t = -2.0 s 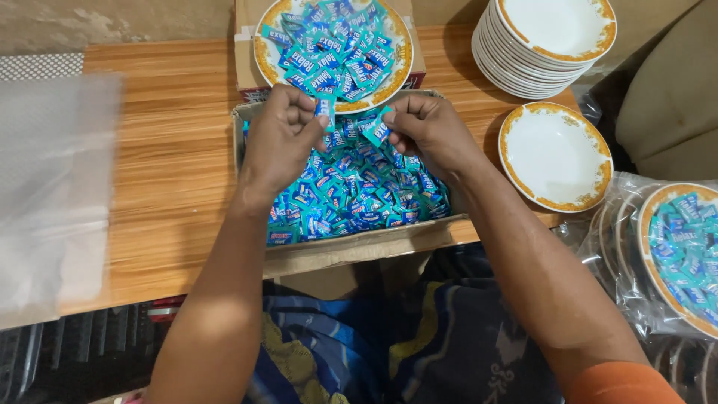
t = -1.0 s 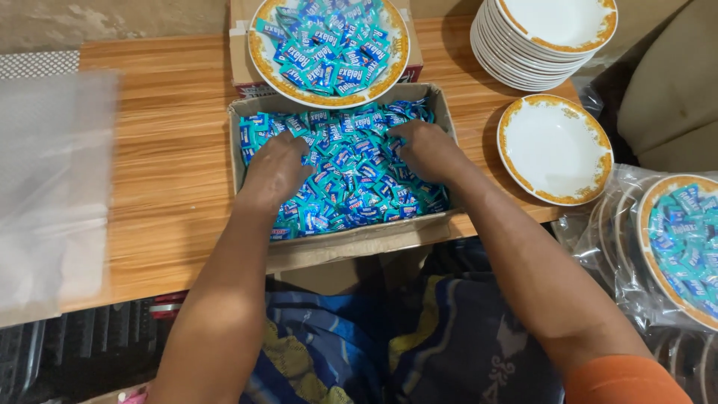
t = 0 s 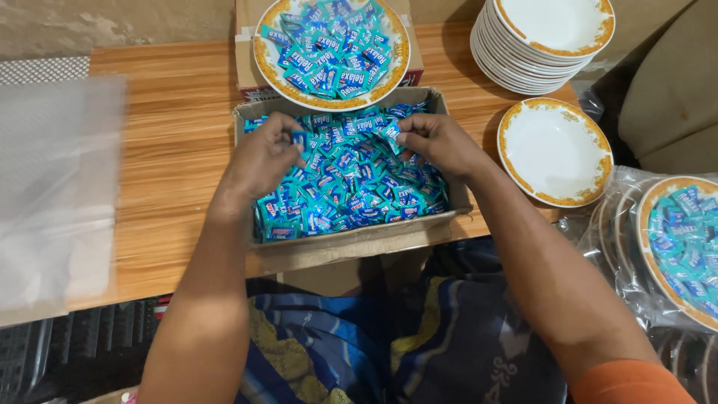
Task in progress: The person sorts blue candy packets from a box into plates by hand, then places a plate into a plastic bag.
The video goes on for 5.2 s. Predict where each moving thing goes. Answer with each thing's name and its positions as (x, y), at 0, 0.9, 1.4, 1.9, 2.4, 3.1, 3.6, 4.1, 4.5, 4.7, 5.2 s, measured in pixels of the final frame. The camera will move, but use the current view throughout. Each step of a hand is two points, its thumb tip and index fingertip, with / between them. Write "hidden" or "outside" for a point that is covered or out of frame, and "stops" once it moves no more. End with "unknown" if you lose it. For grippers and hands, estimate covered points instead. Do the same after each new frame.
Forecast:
blue candy packet: (392, 135) (381, 104) hidden hidden hidden hidden hidden hidden hidden hidden hidden
blue candy packet: hidden hidden hidden hidden hidden (313, 170) (315, 147) (304, 101) hidden hidden hidden
blue candy packet: hidden hidden hidden hidden hidden (389, 184) (396, 143) (396, 96) hidden hidden hidden
left hand: (297, 150)/(299, 132) (311, 106)/(315, 95) (318, 126)/(317, 118) (324, 201)/(332, 187) (317, 207)/(322, 184) (314, 180)/(318, 168) (319, 156)/(316, 144) (304, 104)/(308, 94) (331, 123)/(329, 93) (326, 129)/(318, 89) (327, 174)/(315, 162)
right hand: (402, 137)/(393, 134) (397, 102)/(386, 91) (396, 153)/(390, 144) (390, 188)/(382, 173) (395, 199)/(388, 180) (394, 189)/(393, 178) (399, 139)/(399, 135) (399, 99)/(400, 90) (397, 88)/(388, 75) (406, 106)/(397, 93) (399, 169)/(389, 154)

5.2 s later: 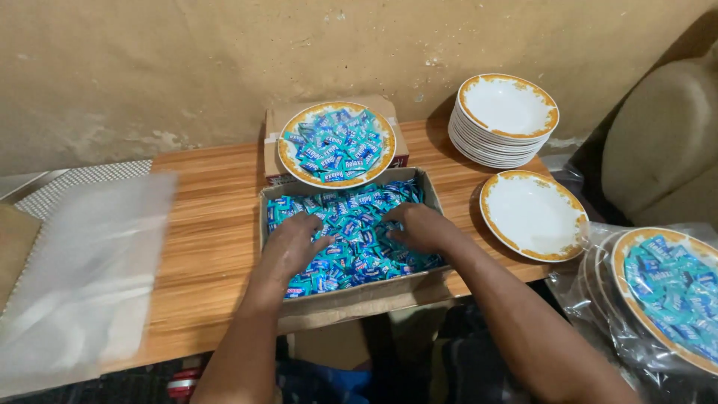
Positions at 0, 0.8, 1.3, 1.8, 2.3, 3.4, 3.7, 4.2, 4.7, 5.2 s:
blue candy packet: hidden hidden (300, 217) (295, 194) (326, 173) hidden hidden hidden hidden hidden
blue candy packet: hidden hidden (387, 219) (391, 190) (365, 171) hidden hidden hidden hidden hidden
blue candy packet: hidden hidden hidden hidden hidden hidden hidden (319, 239) (316, 212) (324, 181)
blue candy packet: hidden hidden hidden hidden hidden hidden hidden (386, 231) (384, 219) (366, 176)
left hand: (331, 239)/(320, 230) (317, 242)/(321, 228) (307, 221)/(306, 212) (301, 195)/(299, 190) (326, 175)/(324, 170) (326, 265)/(330, 259) (321, 267)/(327, 259) (315, 234)/(319, 232) (305, 210)/(311, 203) (314, 184)/(321, 180)
right hand: (390, 232)/(382, 220) (404, 258)/(400, 246) (394, 219)/(389, 219) (392, 193)/(392, 183) (371, 174)/(369, 155) (395, 259)/(385, 247) (395, 261)/(385, 246) (391, 232)/(386, 225) (389, 203)/(389, 205) (386, 179)/(379, 172)

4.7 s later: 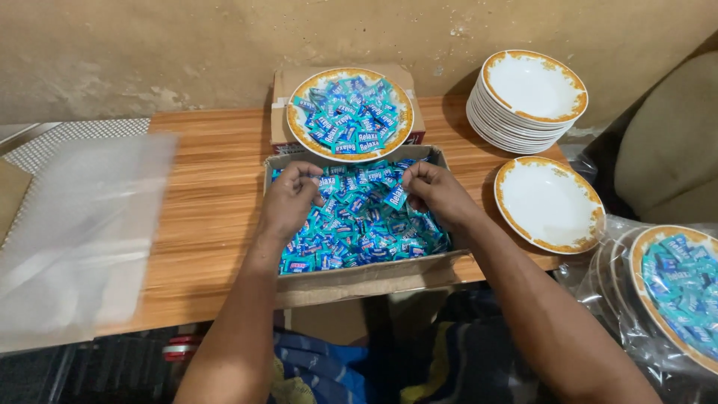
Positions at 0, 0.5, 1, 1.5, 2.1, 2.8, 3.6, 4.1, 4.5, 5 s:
blue candy packet: (325, 184) (337, 151) hidden hidden hidden hidden hidden hidden hidden hidden
blue candy packet: (397, 196) (382, 149) (365, 144) hidden hidden hidden hidden hidden hidden hidden
blue candy packet: hidden hidden hidden hidden hidden hidden (331, 200) (325, 152) hidden hidden
blue candy packet: hidden hidden hidden hidden hidden hidden (396, 188) (384, 147) hidden hidden
left hand: (315, 181)/(321, 174) (326, 153)/(334, 149) (332, 147)/(317, 136) (314, 140)/(308, 121) (306, 157)/(301, 144) (334, 241)/(338, 217) (325, 197)/(326, 191) (331, 151)/(328, 146) (335, 159)/(328, 150) (324, 213)/(328, 205)
right hand: (404, 180)/(403, 182) (404, 153)/(396, 145) (363, 159)/(359, 133) (322, 136)/(321, 126) (395, 170)/(395, 175) (404, 238)/(396, 222) (404, 191)/(404, 189) (394, 147)/(393, 134) (413, 163)/(409, 159) (401, 214)/(396, 197)

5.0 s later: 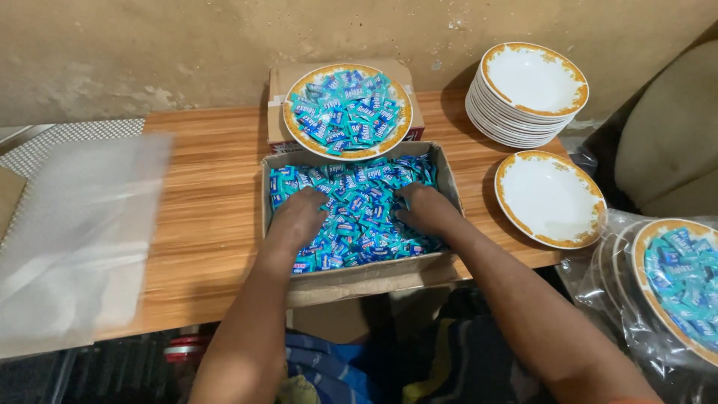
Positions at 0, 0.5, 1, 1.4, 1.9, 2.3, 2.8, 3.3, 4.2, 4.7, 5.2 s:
blue candy packet: hidden hidden (321, 178) (336, 149) hidden hidden hidden hidden hidden hidden hidden
blue candy packet: hidden (396, 208) (404, 165) (384, 144) hidden hidden hidden hidden hidden hidden hidden
left hand: (323, 211)/(327, 203) (320, 207)/(329, 205) (315, 177)/(317, 175) (332, 149)/(330, 149) (357, 163)/(334, 140) (329, 191)/(327, 196) (342, 231)/(344, 220) (327, 183)/(324, 174) (321, 159)/(316, 163) (336, 238)/(333, 222) (323, 218)/(335, 212)
right hand: (400, 211)/(395, 193) (396, 202)/(400, 205) (409, 164)/(409, 163) (393, 148)/(383, 133) (376, 148)/(382, 125) (411, 175)/(407, 177) (407, 220)/(402, 215) (408, 172)/(405, 161) (413, 161)/(407, 158) (398, 222)/(389, 209) (403, 205)/(400, 195)

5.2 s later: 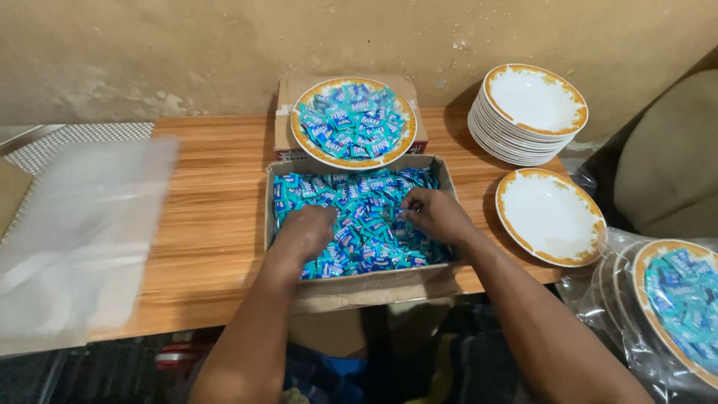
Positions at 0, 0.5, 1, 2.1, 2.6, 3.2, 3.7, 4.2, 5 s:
blue candy packet: (335, 221) (328, 164) hidden hidden hidden hidden hidden hidden hidden
blue candy packet: (399, 213) (399, 160) hidden hidden hidden hidden hidden hidden hidden
left hand: (324, 227)/(336, 222) (326, 168)/(328, 162) (358, 160)/(354, 156) (347, 240)/(340, 225) (313, 168)/(308, 163) (339, 235)/(344, 230) (325, 187)/(330, 178) (347, 157)/(339, 138) (322, 224)/(332, 213)
right hand: (404, 217)/(401, 207) (405, 163)/(406, 154) (374, 160)/(371, 161) (394, 243)/(388, 229) (403, 170)/(399, 159) (396, 224)/(393, 220) (413, 174)/(408, 165) (388, 167)/(390, 127) (427, 221)/(415, 217)

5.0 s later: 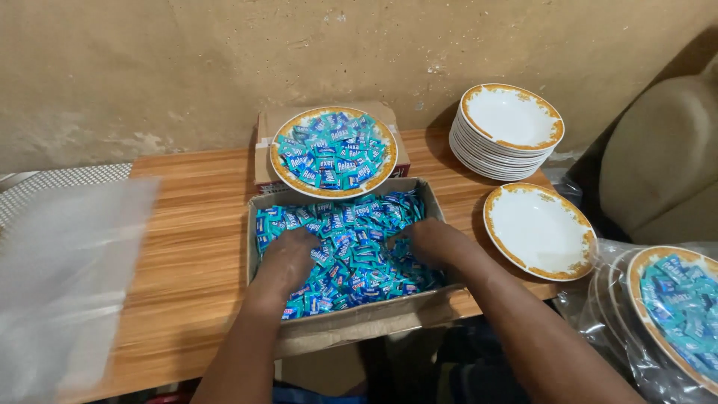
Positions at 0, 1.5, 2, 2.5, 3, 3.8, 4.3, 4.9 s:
blue candy packet: hidden hidden hidden hidden hidden (328, 261) (316, 205) hidden
blue candy packet: hidden hidden hidden hidden hidden (380, 242) (374, 204) hidden
left hand: (308, 257)/(318, 244) (308, 183)/(311, 180) (321, 174)/(316, 165) (316, 170)/(312, 159) (337, 289)/(331, 261) (319, 256)/(327, 253) (302, 208)/(304, 205) (301, 196)/(299, 197)
right hand: (415, 246)/(403, 243) (356, 169)/(353, 172) (331, 175)/(332, 164) (342, 169)/(338, 152) (390, 277)/(381, 255) (391, 249)/(386, 239) (384, 206)/(386, 199) (382, 187)/(381, 182)

